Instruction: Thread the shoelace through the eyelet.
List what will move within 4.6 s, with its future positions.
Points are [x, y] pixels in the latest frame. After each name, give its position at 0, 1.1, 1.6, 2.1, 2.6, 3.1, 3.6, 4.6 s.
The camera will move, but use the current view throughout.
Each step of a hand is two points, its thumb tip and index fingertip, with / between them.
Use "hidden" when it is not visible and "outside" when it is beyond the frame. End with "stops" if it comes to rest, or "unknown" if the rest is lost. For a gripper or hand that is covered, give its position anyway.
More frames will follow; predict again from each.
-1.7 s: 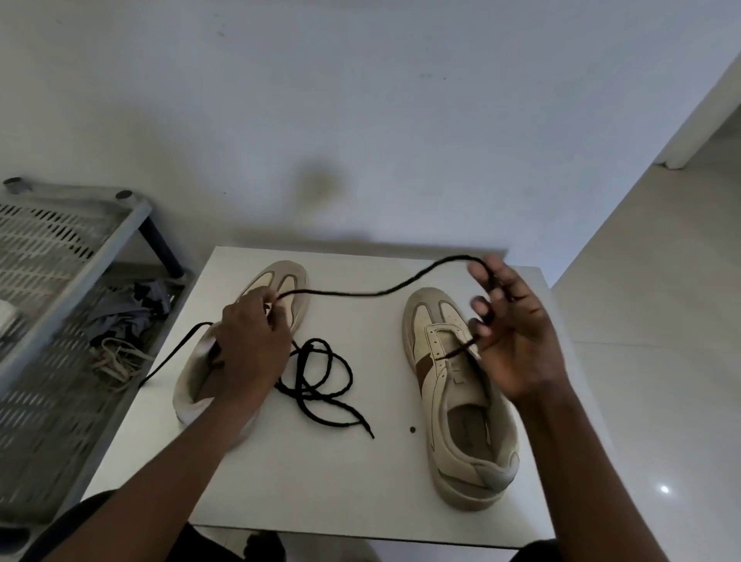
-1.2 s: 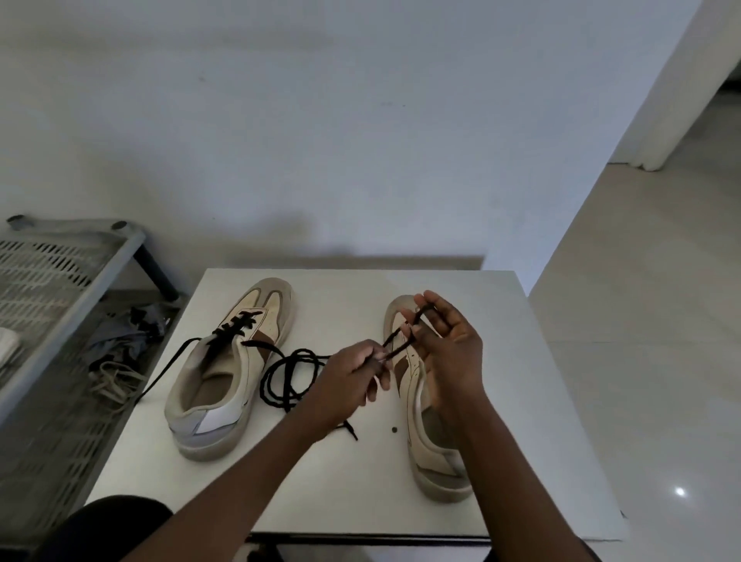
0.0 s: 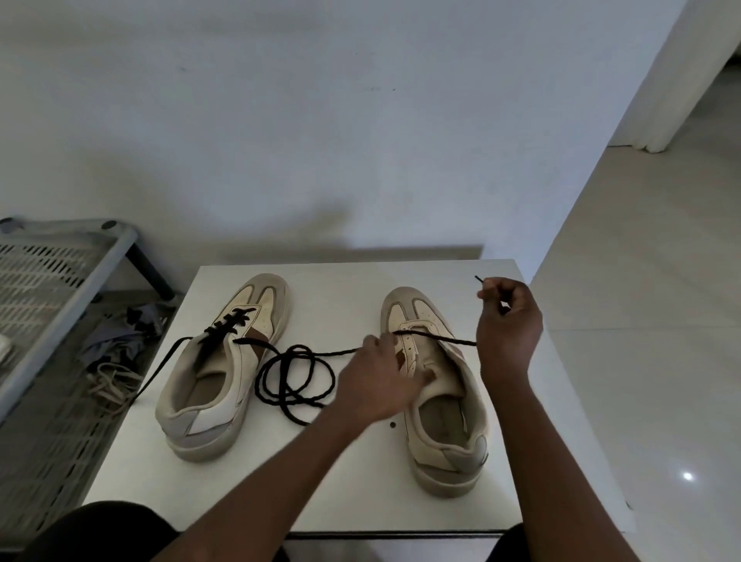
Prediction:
beige sneaker with empty eyelets: [434, 392] [349, 410] [333, 381] [329, 382] [329, 381] [328, 383] [331, 399] [336, 396]
black shoelace: [318, 369] [325, 349] [356, 340] [360, 336] [362, 336] [362, 336] [359, 336] [374, 334]
left hand: [434, 370]/[398, 342] [383, 413]/[381, 397] [376, 382]/[379, 370] [375, 381]/[375, 369] [375, 381]/[376, 373] [375, 381]/[376, 375] [362, 381]/[377, 376] [377, 367]/[370, 379]
right hand: [491, 288]/[484, 287] [392, 327]/[388, 332] [402, 389]/[402, 392] [392, 374]/[392, 378] [396, 379]/[393, 380] [386, 383]/[386, 380] [386, 387]/[391, 373] [397, 379]/[385, 366]

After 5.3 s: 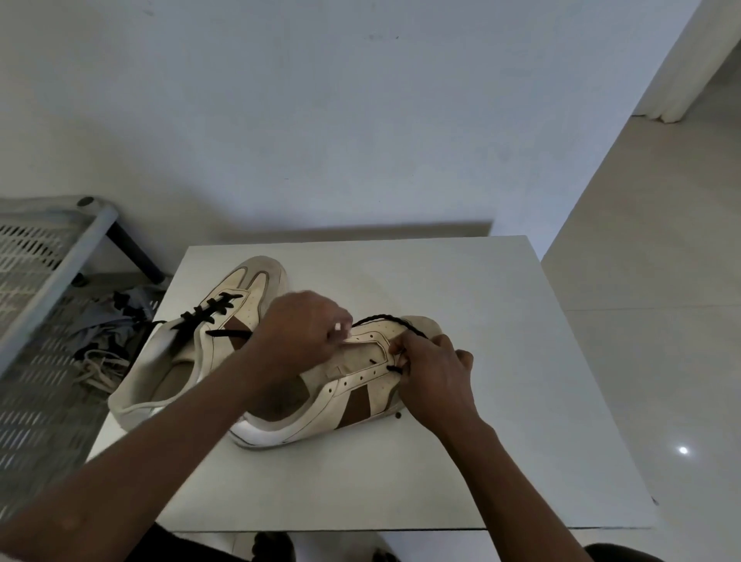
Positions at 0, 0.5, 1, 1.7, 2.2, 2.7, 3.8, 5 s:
beige sneaker with empty eyelets: [338, 385] [340, 389] [333, 377] [328, 378] [323, 391] [333, 401] [324, 395] [323, 392]
black shoelace: [376, 319] [389, 319] [364, 325] [377, 324] [378, 321] [373, 348] [345, 336] [341, 333]
left hand: [348, 322]/[349, 331] [377, 347]/[373, 352] [330, 294]/[337, 298] [373, 306]/[370, 308] [385, 369]/[375, 360] [386, 370]/[384, 372] [382, 390]/[372, 394] [375, 388]/[363, 392]
right hand: [414, 363]/[392, 345] [399, 365]/[390, 349] [387, 368]/[384, 338] [375, 322]/[369, 337] [385, 299]/[368, 311] [376, 335]/[378, 339] [368, 341]/[378, 338] [369, 359]/[377, 366]

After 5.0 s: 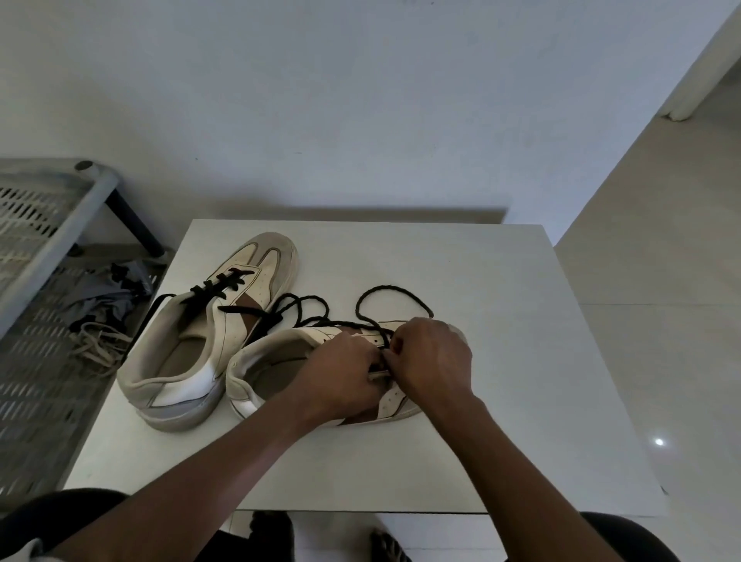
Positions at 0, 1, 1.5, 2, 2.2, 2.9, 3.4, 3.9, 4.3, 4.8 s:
black shoelace: [359, 315] [338, 316] [334, 281] [335, 316] [332, 316] [344, 314] [350, 312] [368, 320] [346, 288] [267, 294]
left hand: [395, 372]/[380, 376] [388, 369]/[378, 375] [399, 371]/[396, 369] [400, 371]/[396, 365] [395, 376]/[389, 374] [398, 372]/[395, 368] [396, 371]/[387, 371] [398, 377]/[384, 383] [330, 225]/[377, 244] [106, 164]/[111, 159]
right hand: [387, 343]/[395, 351] [384, 344]/[400, 349] [373, 277]/[375, 285] [385, 344]/[382, 336] [386, 333]/[379, 338] [383, 339]/[391, 335] [392, 311]/[391, 315] [408, 266]/[401, 270] [358, 301]/[340, 301] [341, 311]/[355, 323]

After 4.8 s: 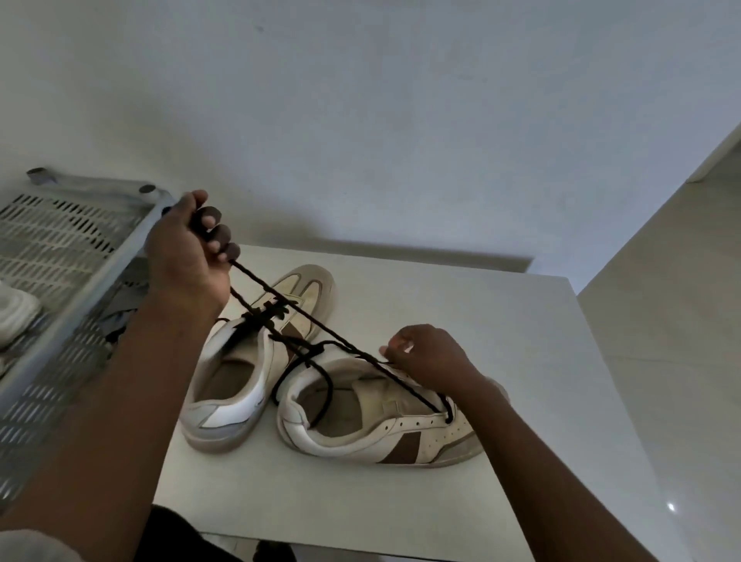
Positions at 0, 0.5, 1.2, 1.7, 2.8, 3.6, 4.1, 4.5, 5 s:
beige sneaker with empty eyelets: [384, 415] [384, 415] [384, 415] [384, 415] [384, 415] [384, 415] [384, 415] [369, 405] [371, 410]
black shoelace: [318, 328] [320, 338] [261, 266] [195, 286] [193, 306] [326, 347] [349, 335] [343, 323] [345, 318]
left hand: [196, 202]/[205, 200] [205, 206]/[223, 214] [166, 179]/[215, 181] [52, 212]/[49, 203] [128, 223]/[133, 215] [307, 276]/[305, 267] [314, 304]/[283, 308] [435, 413]/[421, 393] [427, 409]/[425, 395]
right hand: [381, 348]/[392, 361] [375, 295]/[365, 287] [217, 225]/[188, 230] [217, 289]/[214, 286] [148, 215]/[145, 207] [406, 399]/[412, 390] [424, 367]/[423, 372] [428, 360]/[429, 375] [421, 355]/[422, 345]

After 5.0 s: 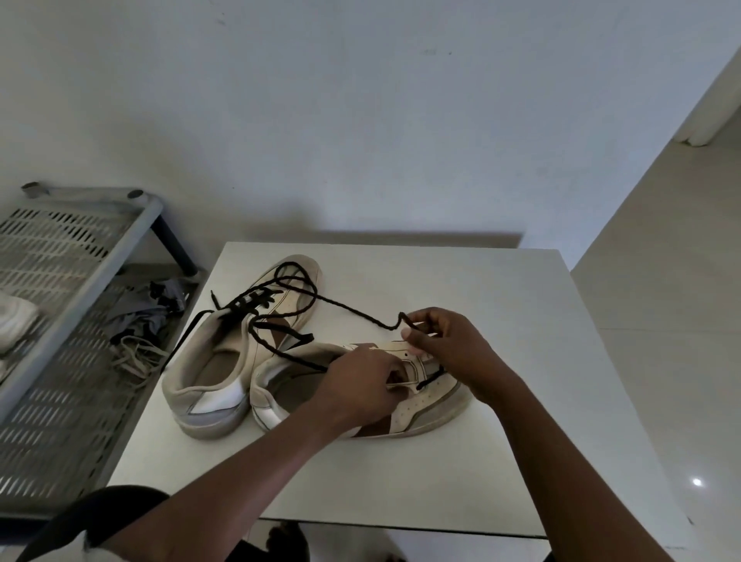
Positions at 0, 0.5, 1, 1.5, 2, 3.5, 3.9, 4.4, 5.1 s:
beige sneaker with empty eyelets: [361, 392] [362, 391] [362, 391] [372, 404] stops
black shoelace: [324, 301] [326, 304] [328, 306] [341, 314] [362, 324] [255, 258] [261, 306] [287, 331] [355, 324]
left hand: [410, 385]/[409, 372] [413, 385]/[397, 382] [412, 387]/[403, 382] [416, 412]/[409, 403] [344, 298]/[339, 317] [156, 197]/[208, 204] [159, 220]/[160, 214] [239, 220]/[245, 211] [298, 254]/[301, 259]
right hand: [401, 332]/[402, 323] [422, 391]/[411, 350] [413, 356]/[418, 331] [430, 307]/[447, 295] [427, 337]/[437, 317] [171, 149]/[159, 140] [202, 270]/[211, 248] [362, 336]/[351, 323] [409, 327]/[405, 314]

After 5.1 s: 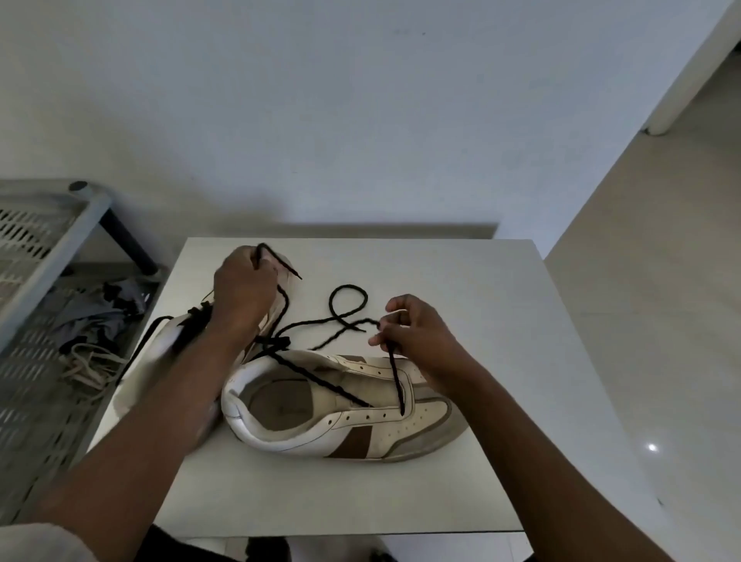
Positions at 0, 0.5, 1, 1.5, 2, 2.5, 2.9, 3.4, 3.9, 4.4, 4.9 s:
black shoelace: [330, 324] [390, 332] [400, 319] [395, 324] [401, 288] [397, 297] [395, 347] [412, 360] [411, 367] [408, 369] [399, 374]
left hand: [266, 251]/[270, 257] [394, 315]/[399, 310] [399, 324]/[408, 334] [380, 302]/[382, 311] [336, 285]/[335, 303] [343, 298]/[346, 318] [402, 338]/[394, 357] [385, 366]/[399, 353] [379, 381]/[385, 378] [381, 380]/[382, 379] [367, 379]/[364, 379]
right hand: [388, 326]/[383, 313] [411, 284]/[405, 274] [424, 295]/[418, 287] [388, 310]/[389, 289] [491, 283]/[471, 295] [462, 296]/[446, 307] [396, 347]/[382, 326] [412, 373]/[398, 364] [414, 371]/[422, 349] [406, 374]/[409, 360] [398, 375]/[397, 362]

